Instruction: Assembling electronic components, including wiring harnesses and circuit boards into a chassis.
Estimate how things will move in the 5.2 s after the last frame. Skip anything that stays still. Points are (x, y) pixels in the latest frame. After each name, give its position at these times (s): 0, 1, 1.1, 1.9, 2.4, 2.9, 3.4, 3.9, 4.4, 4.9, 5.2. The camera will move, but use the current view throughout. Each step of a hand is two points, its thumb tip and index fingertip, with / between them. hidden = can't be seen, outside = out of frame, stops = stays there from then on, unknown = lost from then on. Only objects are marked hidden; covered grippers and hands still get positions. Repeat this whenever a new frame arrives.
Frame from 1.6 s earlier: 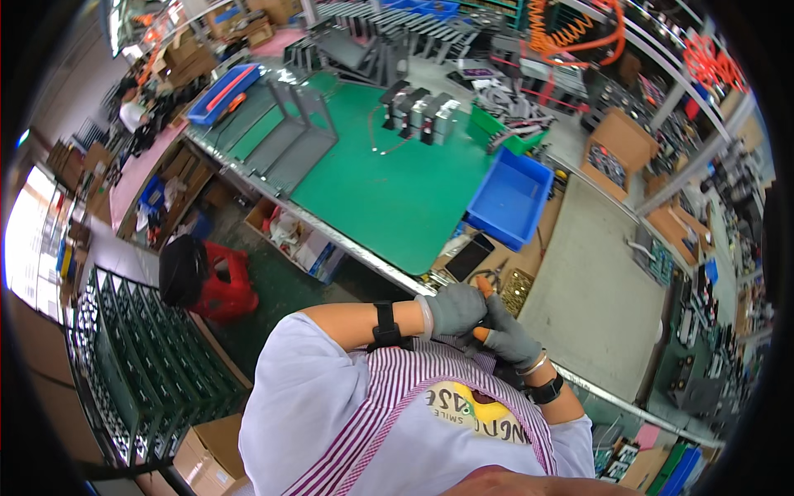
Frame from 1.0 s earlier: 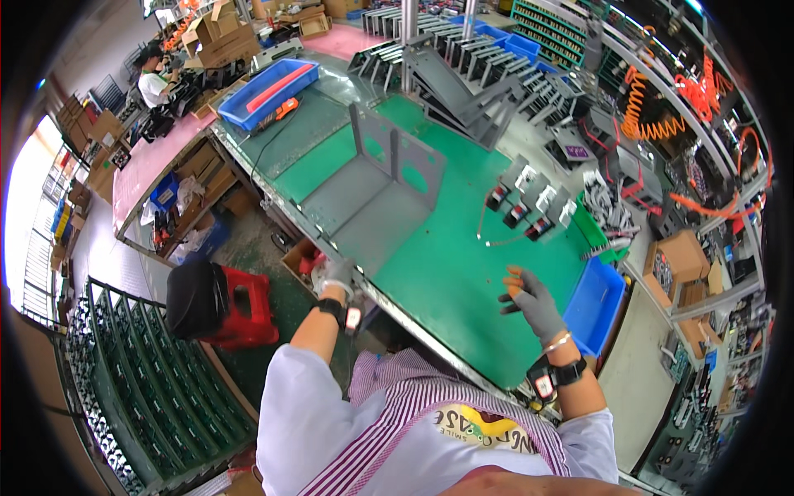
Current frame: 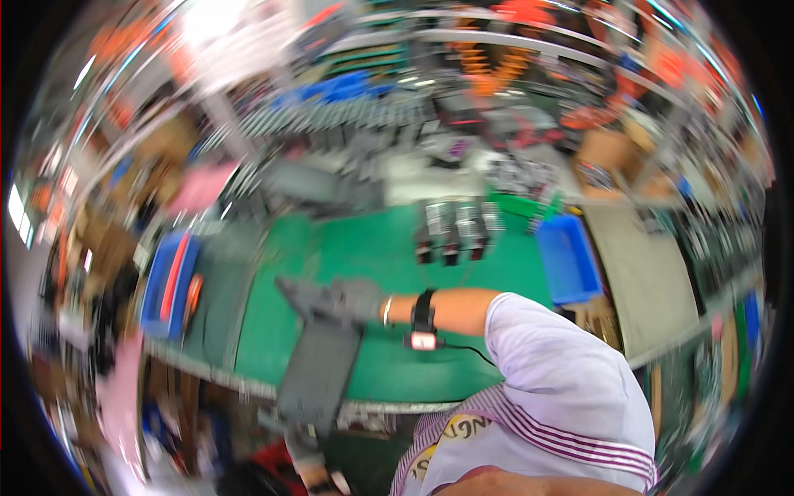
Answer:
gray L-shaped metal chassis: (320, 353) (675, 299) (676, 297) (673, 298) (673, 298) (673, 298) (673, 298) (673, 298) (673, 298) hidden hidden
left hand: (290, 423)/(291, 414) (626, 312)/(623, 310) (628, 307)/(626, 306) (627, 253)/(626, 254) (557, 274)/(557, 276) (421, 409)/(412, 403) (281, 412)/(289, 407) (361, 331)/(365, 332) (281, 393)/(284, 391) outside/(281, 495) outside
right hand: (323, 308)/(335, 304) (693, 300)/(694, 292) (695, 298)/(696, 290) (636, 325)/(622, 309) (586, 391)/(557, 371) (440, 487)/(434, 480) (368, 476)/(365, 476) (411, 389)/(402, 387) (454, 328)/(444, 330) (367, 378)/(362, 381) (277, 437)/(278, 437)

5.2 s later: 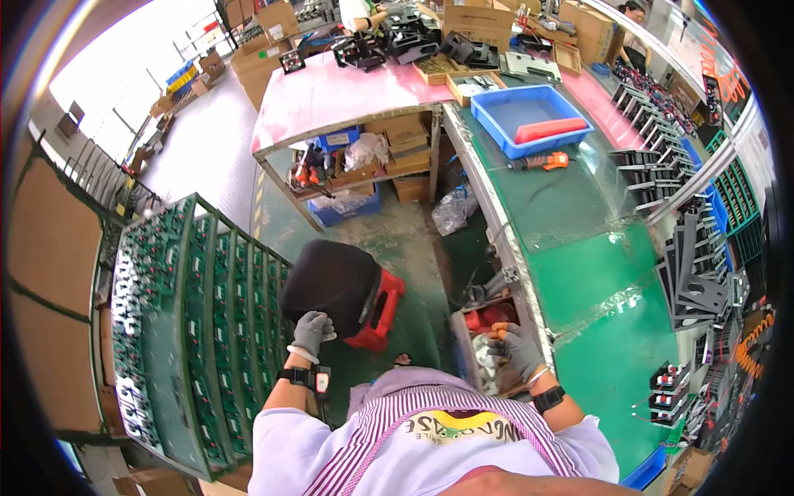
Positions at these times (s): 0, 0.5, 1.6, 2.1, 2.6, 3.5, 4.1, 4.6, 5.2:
black heatsink module: hidden (350, 37) (350, 37) (341, 47) (345, 53) (311, 53) hidden hidden (412, 54)
black heatsink module: hidden (344, 48) (344, 48) (344, 59) (345, 66) (300, 70) hidden hidden (410, 68)
silver plate with green circuit board: hidden hidden (633, 149) (633, 149) (633, 149) (633, 149) (633, 149) (633, 166) (614, 146)
left hand: (323, 316)/(324, 314) (323, 197)/(328, 199) (337, 73)/(329, 70) (335, 72)/(331, 69) (331, 59)/(329, 66) (291, 68)/(290, 73) (382, 43)/(379, 47) (399, 43)/(395, 43) (374, 50)/(362, 58)
right hand: (503, 332)/(497, 328) (489, 238)/(485, 235) (468, 100)/(467, 104) (453, 93)/(455, 99) (448, 95)/(449, 101) (461, 78)/(463, 85) (633, 152)/(639, 160) (646, 164)/(653, 179) (636, 153)/(644, 156)

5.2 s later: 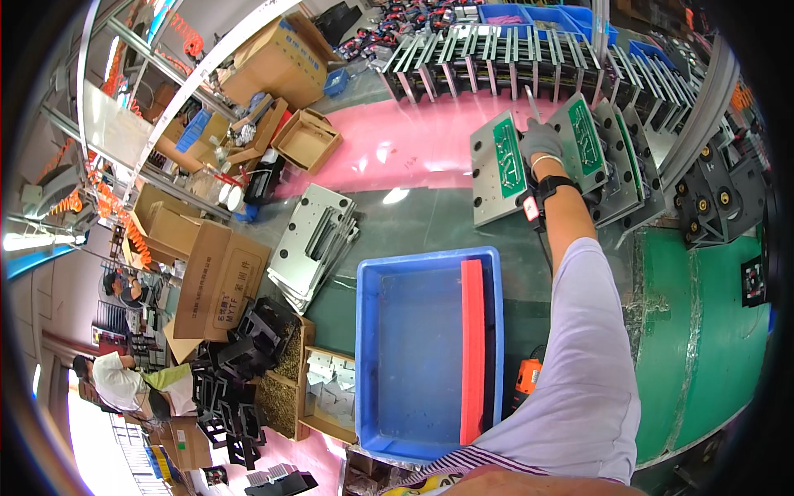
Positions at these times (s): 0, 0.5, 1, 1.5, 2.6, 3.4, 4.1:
black heatsink module: (273, 479) (279, 481) hidden hidden hidden (321, 480) outside
black heatsink module: (295, 486) (299, 487) hidden hidden hidden hidden outside
silver plate with green circuit board: (499, 167) (499, 167) (482, 170) (548, 146) (514, 149) (604, 486) hidden
left hand: (254, 495)/outside outside outside (260, 460)/(268, 469) (255, 455)/(265, 461) (282, 477)/(284, 464) outside
right hand: (528, 138)/(533, 123) (573, 142)/(574, 142) (500, 164)/(510, 162) (559, 132)/(567, 129) (518, 155)/(541, 140) outside/(635, 476) unknown

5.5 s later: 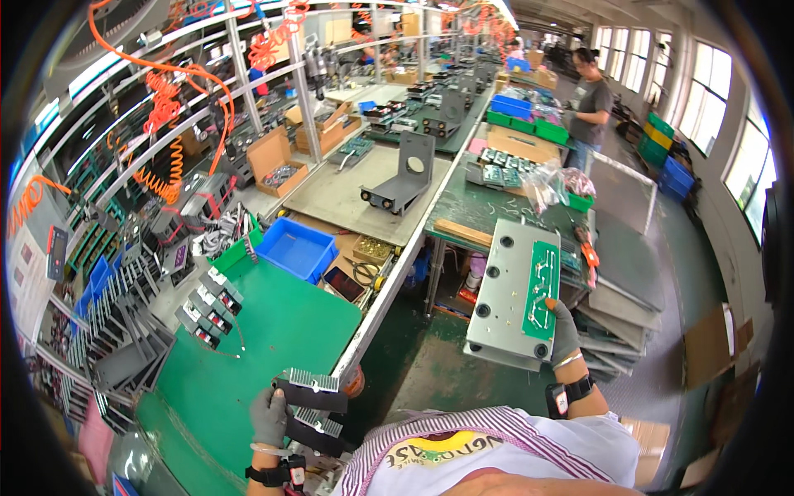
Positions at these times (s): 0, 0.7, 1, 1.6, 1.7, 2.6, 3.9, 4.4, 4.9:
black heatsink module: (313, 391) (304, 300) (288, 303) (288, 314) (288, 313) (288, 313) (336, 155) (328, 170) (328, 164)
black heatsink module: (316, 430) (314, 347) (300, 362) (303, 385) (301, 385) (302, 347) (305, 177) stops
silver plate with green circuit board: (515, 294) (332, 166) (311, 184) (322, 193) (325, 192) (322, 185) stops
left hand: (279, 391)/(284, 399) (279, 320)/(284, 326) (262, 340)/(268, 348) (252, 369)/(251, 379) (251, 375)/(251, 385) (304, 346)/(306, 354) (312, 167)/(307, 175) (318, 170)/(314, 175) (299, 203)/(300, 202)
right hand: (546, 301)/(532, 294) (351, 159)/(344, 163) (321, 180)/(322, 189) (326, 191)/(339, 202) (326, 191)/(335, 199) (305, 265)/(300, 266) (347, 145)/(346, 144) (346, 159)/(344, 157) (336, 162)/(330, 161)

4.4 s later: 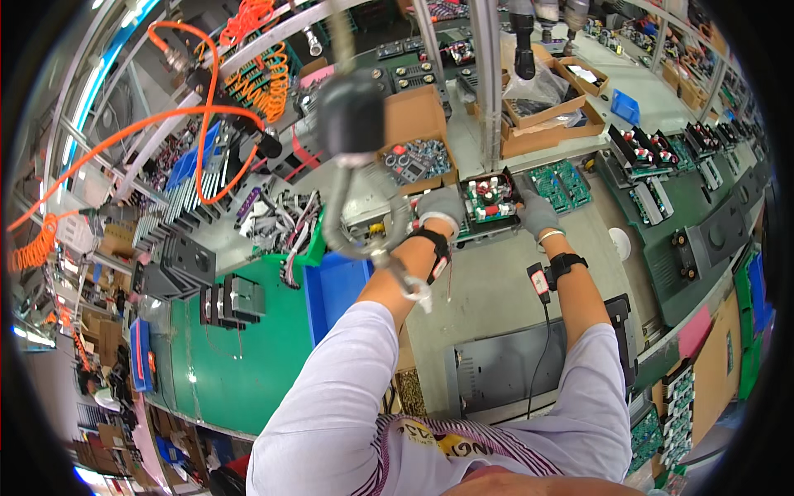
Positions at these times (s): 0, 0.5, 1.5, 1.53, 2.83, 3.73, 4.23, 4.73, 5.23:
black heatsink module: (489, 200) (475, 211) (489, 204) stops
small circuit board on aluminum bracket: hidden hidden hidden hidden (675, 376) (687, 349) (539, 378) (407, 312) (441, 289)
small circuit board on aluminum bracket: hidden hidden hidden hidden (679, 395) (694, 355) (584, 350) (439, 287) (483, 259)
left hand: (458, 205)/(449, 206) (392, 246)/(398, 241) outside outside (489, 457)/(486, 445) (468, 479)/(467, 465) (527, 363)/(549, 355) (406, 307)/(410, 303) (441, 287)/(447, 283)
right hand: (522, 207)/(526, 197) (484, 226)/(480, 211) (474, 441)/(476, 415) (483, 447)/(488, 421) (669, 383)/(672, 391) (690, 350)/(696, 348) (572, 393)/(585, 370) (452, 306)/(448, 297) (483, 275)/(487, 271)

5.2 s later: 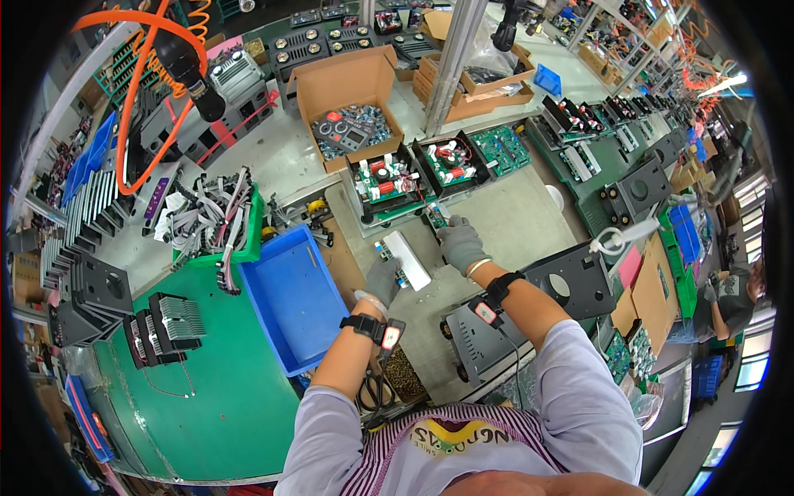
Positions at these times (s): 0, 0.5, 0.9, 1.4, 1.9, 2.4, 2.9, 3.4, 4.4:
left hand: (399, 259)/(402, 254) (391, 253)/(389, 252) (372, 290)/(372, 287) (339, 389)/(342, 380) (363, 446)/(362, 441) (350, 451)/(349, 443) (381, 457)/(382, 453) (297, 460)/(292, 451) (248, 440)/(242, 436)
right hand: (440, 239)/(441, 234) (434, 248)/(429, 241) (465, 279)/(454, 263) (458, 425)/(445, 410) (477, 472)/(472, 461) (442, 494)/(445, 478) outside (427, 488)/(429, 473) (258, 229)/(275, 217)

